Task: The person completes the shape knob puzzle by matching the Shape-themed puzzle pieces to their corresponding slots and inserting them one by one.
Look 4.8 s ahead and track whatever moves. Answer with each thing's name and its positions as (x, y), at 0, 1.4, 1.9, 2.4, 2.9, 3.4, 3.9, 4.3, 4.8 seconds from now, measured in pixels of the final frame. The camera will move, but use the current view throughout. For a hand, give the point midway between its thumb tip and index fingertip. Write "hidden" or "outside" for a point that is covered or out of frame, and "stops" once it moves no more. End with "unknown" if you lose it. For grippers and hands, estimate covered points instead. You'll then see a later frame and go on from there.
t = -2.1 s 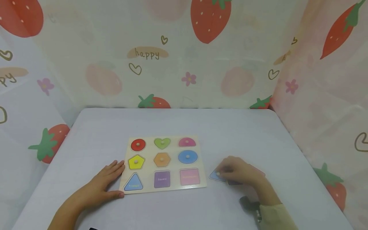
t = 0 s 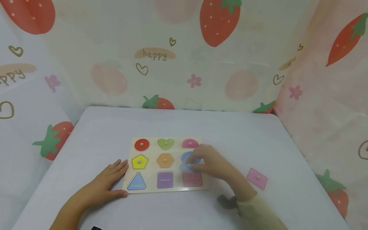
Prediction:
blue triangle puzzle piece: (189, 165) (142, 175) (137, 181) stops
right hand: (186, 162) (142, 169) (138, 175) (136, 178) (136, 178) (139, 177) (151, 173) (176, 167) (205, 164)

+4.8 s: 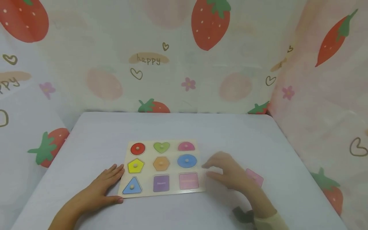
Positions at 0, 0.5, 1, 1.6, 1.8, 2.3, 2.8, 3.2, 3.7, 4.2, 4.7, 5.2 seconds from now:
purple square puzzle piece: (233, 182) (233, 182) (233, 182) (233, 182) (233, 182) (232, 181) (224, 175) (219, 165) (199, 160) (177, 163) (170, 167) (164, 173)
right hand: (201, 166) (215, 165) (223, 172) (227, 176) (227, 176) (226, 175) (220, 170) (215, 162) (196, 157) (175, 161) (169, 164) (163, 168)

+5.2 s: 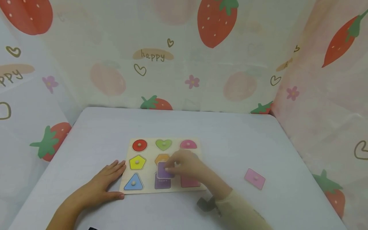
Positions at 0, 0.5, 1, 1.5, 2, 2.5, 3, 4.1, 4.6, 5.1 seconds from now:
purple square puzzle piece: (166, 170) (163, 176) (163, 179) stops
right hand: (165, 166) (162, 171) (163, 174) (162, 176) (162, 176) (161, 176) (173, 164) (215, 161) (226, 161) (234, 164)

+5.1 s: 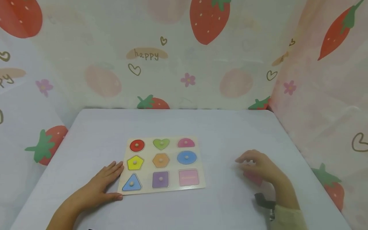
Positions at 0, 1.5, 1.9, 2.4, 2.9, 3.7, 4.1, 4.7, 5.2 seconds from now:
pink rectangle puzzle piece: (253, 176) (253, 175) (252, 175) (249, 173) (241, 166) (219, 162) (209, 161) (193, 165) (189, 173)
right hand: (232, 161) (246, 169) (246, 170) (244, 169) (236, 162) (215, 158) (204, 157) (190, 161) (187, 167)

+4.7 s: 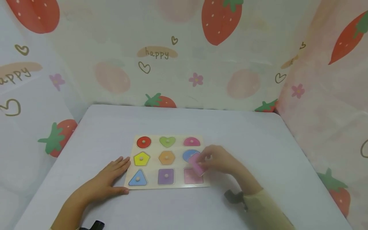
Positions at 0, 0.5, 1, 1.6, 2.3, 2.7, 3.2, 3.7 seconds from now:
pink rectangle puzzle piece: (200, 164) (195, 171) (193, 174) stops
right hand: (195, 160) (193, 166) (190, 170) stops

